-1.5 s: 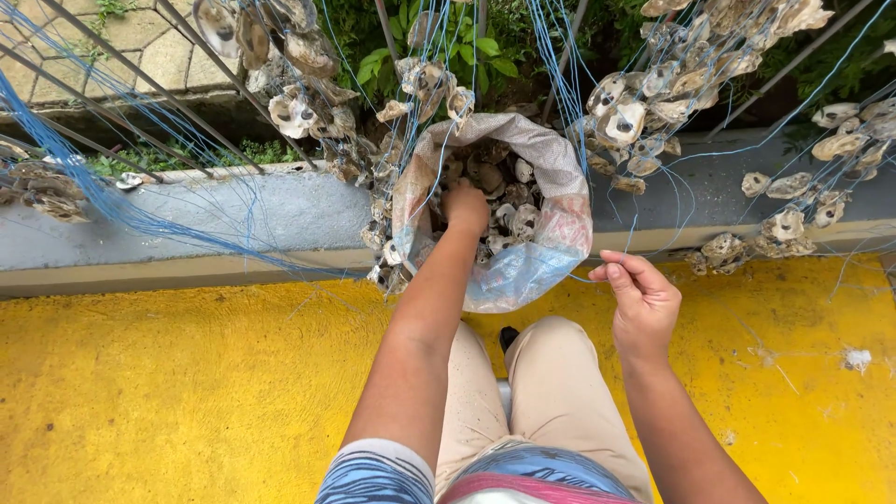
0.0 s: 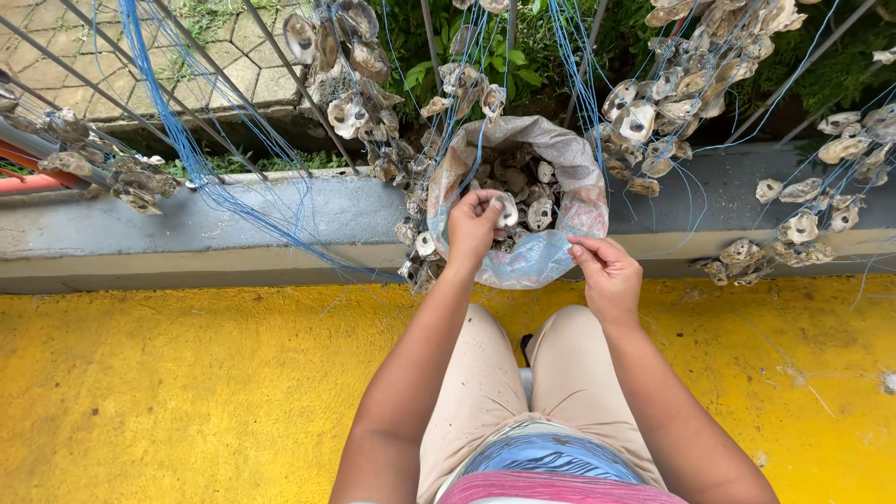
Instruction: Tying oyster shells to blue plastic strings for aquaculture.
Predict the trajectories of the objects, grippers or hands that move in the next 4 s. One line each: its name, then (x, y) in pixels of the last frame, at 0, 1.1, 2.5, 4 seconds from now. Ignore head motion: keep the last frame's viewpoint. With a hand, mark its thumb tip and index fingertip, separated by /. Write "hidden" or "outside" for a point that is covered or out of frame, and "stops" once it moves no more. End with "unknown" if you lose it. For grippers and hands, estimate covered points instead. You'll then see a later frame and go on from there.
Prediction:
blue plastic string: (672, 249) (656, 264) (680, 240) (685, 300)
white oyster shell with a hole: (504, 210) (499, 248) (523, 265) (524, 283)
left hand: (500, 201)/(501, 198) (502, 241)/(517, 226) (531, 260)/(532, 253) (518, 278)/(524, 263)
right hand: (577, 248)/(573, 239) (561, 248)/(554, 240) (532, 273)/(523, 238) (536, 283)/(533, 268)

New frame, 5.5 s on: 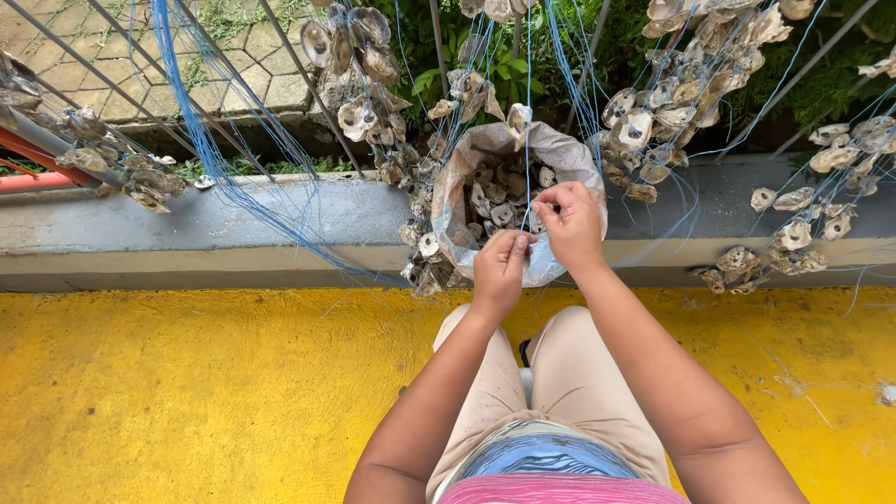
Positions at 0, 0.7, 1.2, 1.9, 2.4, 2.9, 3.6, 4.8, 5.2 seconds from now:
blue plastic string: (528, 196) (536, 188) (517, 207) (510, 242) (523, 217) (496, 200) (522, 223) (516, 247) (626, 254)
white oyster shell with a hole: hidden hidden (514, 232) hidden hidden hidden (515, 234) (507, 207) (491, 174)
left hand: (524, 237)/(533, 239) (516, 224)/(520, 218) (505, 212)/(512, 207) (504, 217)/(512, 216) (518, 222)/(521, 216) (493, 213)/(500, 209) (511, 231)/(520, 211) (502, 213)/(499, 215) (485, 186)/(482, 190)
right hand: (539, 200)/(544, 198) (532, 213)/(531, 207) (524, 275)/(530, 269) (558, 338)/(540, 322) (525, 256)/(531, 257) (538, 285)/(523, 277) (542, 250)/(539, 250) (540, 278)/(539, 269) (707, 292)/(690, 288)

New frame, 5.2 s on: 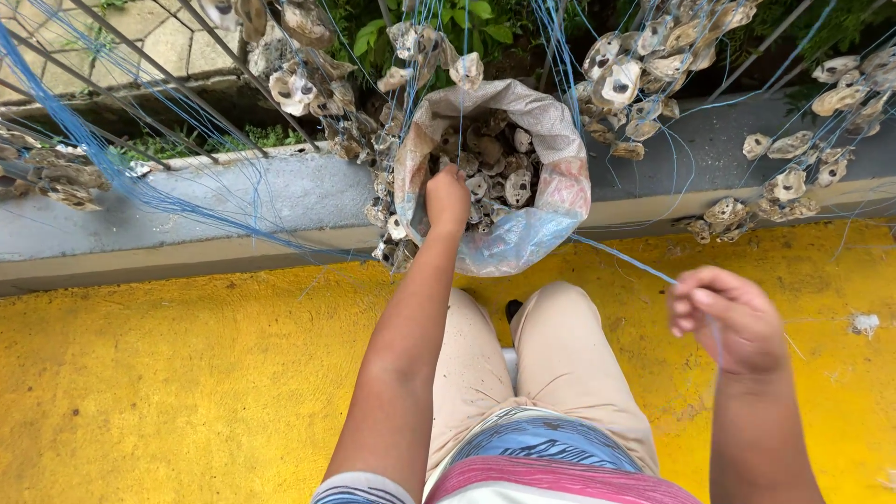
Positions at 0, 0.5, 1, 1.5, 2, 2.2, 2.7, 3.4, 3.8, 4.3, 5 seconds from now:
blue plastic string: (616, 253) (651, 197) (598, 215) (585, 214) (595, 220) (598, 220) (604, 219) (605, 215) (518, 300) (518, 342) (518, 304)
white oyster shell with a hole: (466, 165) (480, 145) (493, 124) stops
white oyster shell with a hole: hidden hidden hidden (475, 214) (439, 231) (442, 231) (444, 234) (451, 234) (509, 267) (519, 297) (494, 254)
left hand: (461, 173)/(458, 176) (463, 138)/(463, 138) (479, 190)/(476, 178) (472, 203)/(480, 196) (444, 226)/(460, 203) (446, 225)/(463, 204) (444, 224)/(457, 204) (449, 223)/(460, 207) (512, 257)/(522, 244) (521, 284)/(537, 275) (487, 241)/(497, 235)
right hand: (703, 296)/(686, 291) (698, 245)/(705, 239) (576, 219)/(573, 208) (538, 240)/(532, 234) (552, 248)/(547, 243) (553, 247)/(548, 243) (557, 246)/(552, 242) (555, 250)/(551, 243) (524, 258)/(521, 254) (534, 279)/(527, 255) (565, 323)/(553, 326)

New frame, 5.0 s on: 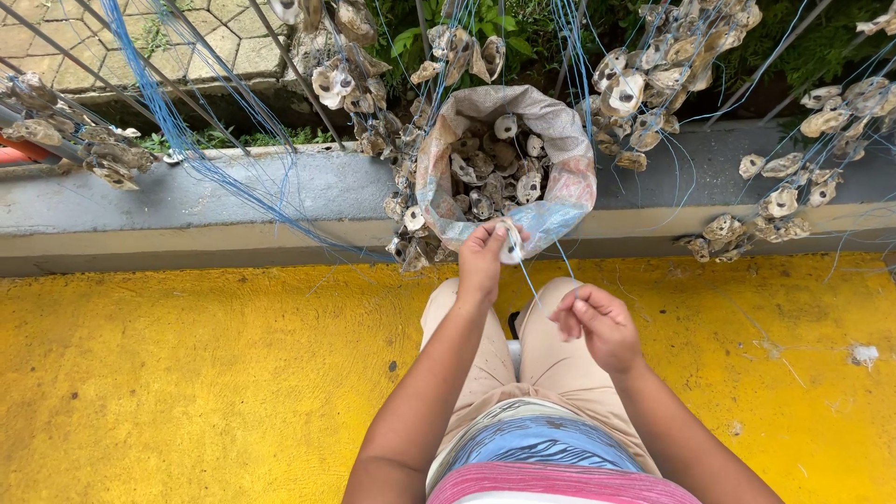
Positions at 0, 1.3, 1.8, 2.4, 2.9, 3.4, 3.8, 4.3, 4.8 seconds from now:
blue plastic string: (532, 286) (528, 275) (512, 270) (522, 268) (509, 270) (515, 288) (521, 290) (525, 280) (522, 290)
white oyster shell with a hole: (510, 242) (510, 299) (507, 305) (508, 298) (517, 306) (510, 320) (524, 341) (522, 324) (518, 325)
left hand: (504, 229)/(513, 224) (511, 290)/(512, 277) (506, 290)/(513, 295) (510, 286)/(510, 284) (513, 299)/(517, 283) (510, 314)/(510, 304) (524, 323)/(531, 321) (516, 303)/(516, 295) (518, 313)/(522, 310)
right hand: (576, 304)/(565, 307) (540, 274)/(543, 265) (522, 273)/(524, 269) (542, 282)/(540, 270) (530, 305)/(531, 300) (539, 315)/(539, 310) (527, 298)/(526, 291) (532, 293)/(531, 290) (536, 334)/(537, 332)

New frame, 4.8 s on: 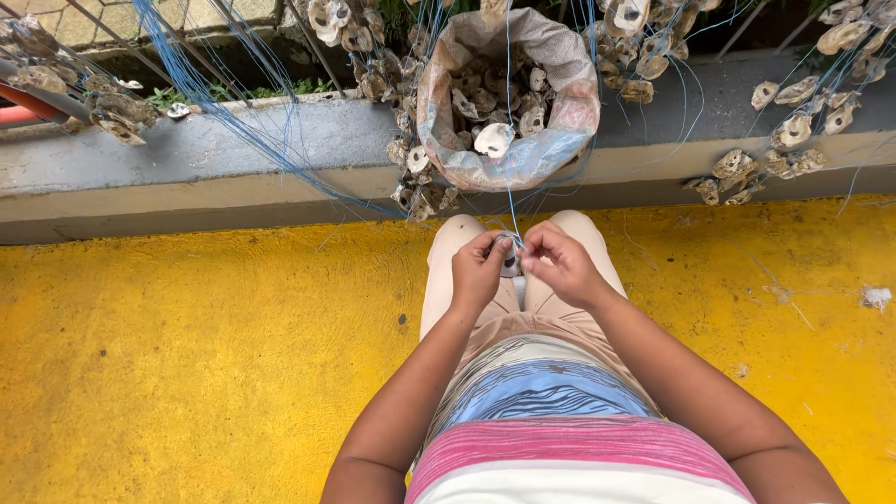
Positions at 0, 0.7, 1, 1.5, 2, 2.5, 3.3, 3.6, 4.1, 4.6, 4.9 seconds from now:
blue plastic string: (512, 217) (496, 248) (598, 241) (512, 213) (519, 215) (514, 215) (514, 221) (532, 193) (623, 174) (592, 166) (585, 166)
white oyster shell with a hole: (510, 256) (439, 240) (459, 239) (499, 239) (514, 260) (512, 260) (509, 191) (498, 149) (488, 91) hidden hidden
left hand: (510, 244)/(513, 241) (434, 224)/(432, 222) (456, 227)/(456, 222) (499, 231)/(497, 226) (514, 255)/(519, 251) (514, 241)/(519, 239) (506, 170)/(513, 176) (491, 132)/(501, 138) (486, 71)/(489, 80) (459, 164)/(443, 160) (452, 155)/(446, 162)
right hand: (525, 257)/(527, 255) (602, 328)/(568, 318) (765, 273)/(756, 212) (520, 239)/(533, 229) (521, 271)/(517, 270) (515, 295)/(521, 298) (517, 256)/(524, 259) (549, 234)/(550, 221) (728, 264)/(710, 243) (577, 206)/(573, 201) (578, 212)/(572, 208)

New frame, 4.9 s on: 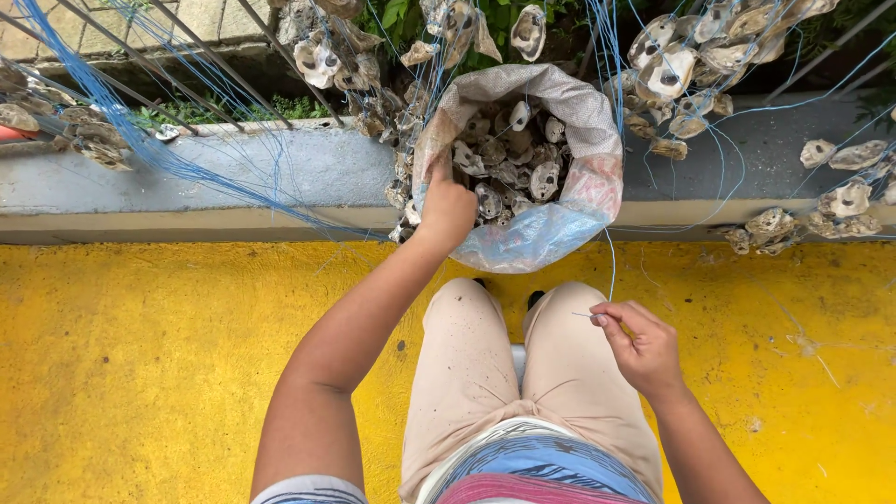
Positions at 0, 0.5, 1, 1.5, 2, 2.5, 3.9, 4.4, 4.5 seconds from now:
blue plastic string: (612, 266) (622, 263) (621, 251) (620, 244) (604, 264) (565, 278) (541, 338) (541, 290) (539, 279)
rough cream oyster shell: hidden hidden hidden (508, 232) (493, 272) (505, 302) (517, 323) (516, 346) (518, 343)
left hand: (465, 213)/(458, 218) (522, 197)/(522, 196) (563, 187)/(536, 156) (506, 226)/(506, 221) (484, 269)/(497, 255) (510, 293)/(510, 275) (513, 322)/(519, 309) (529, 348)/(527, 334) (528, 339)/(529, 331)
right hand: (600, 318)/(594, 311) (606, 315)/(601, 309) (610, 300)/(606, 293) (590, 268)/(586, 257) (573, 284)/(566, 276) (538, 308)/(530, 279) (626, 317)/(618, 313) (578, 247)/(574, 250) (585, 255)/(582, 264)

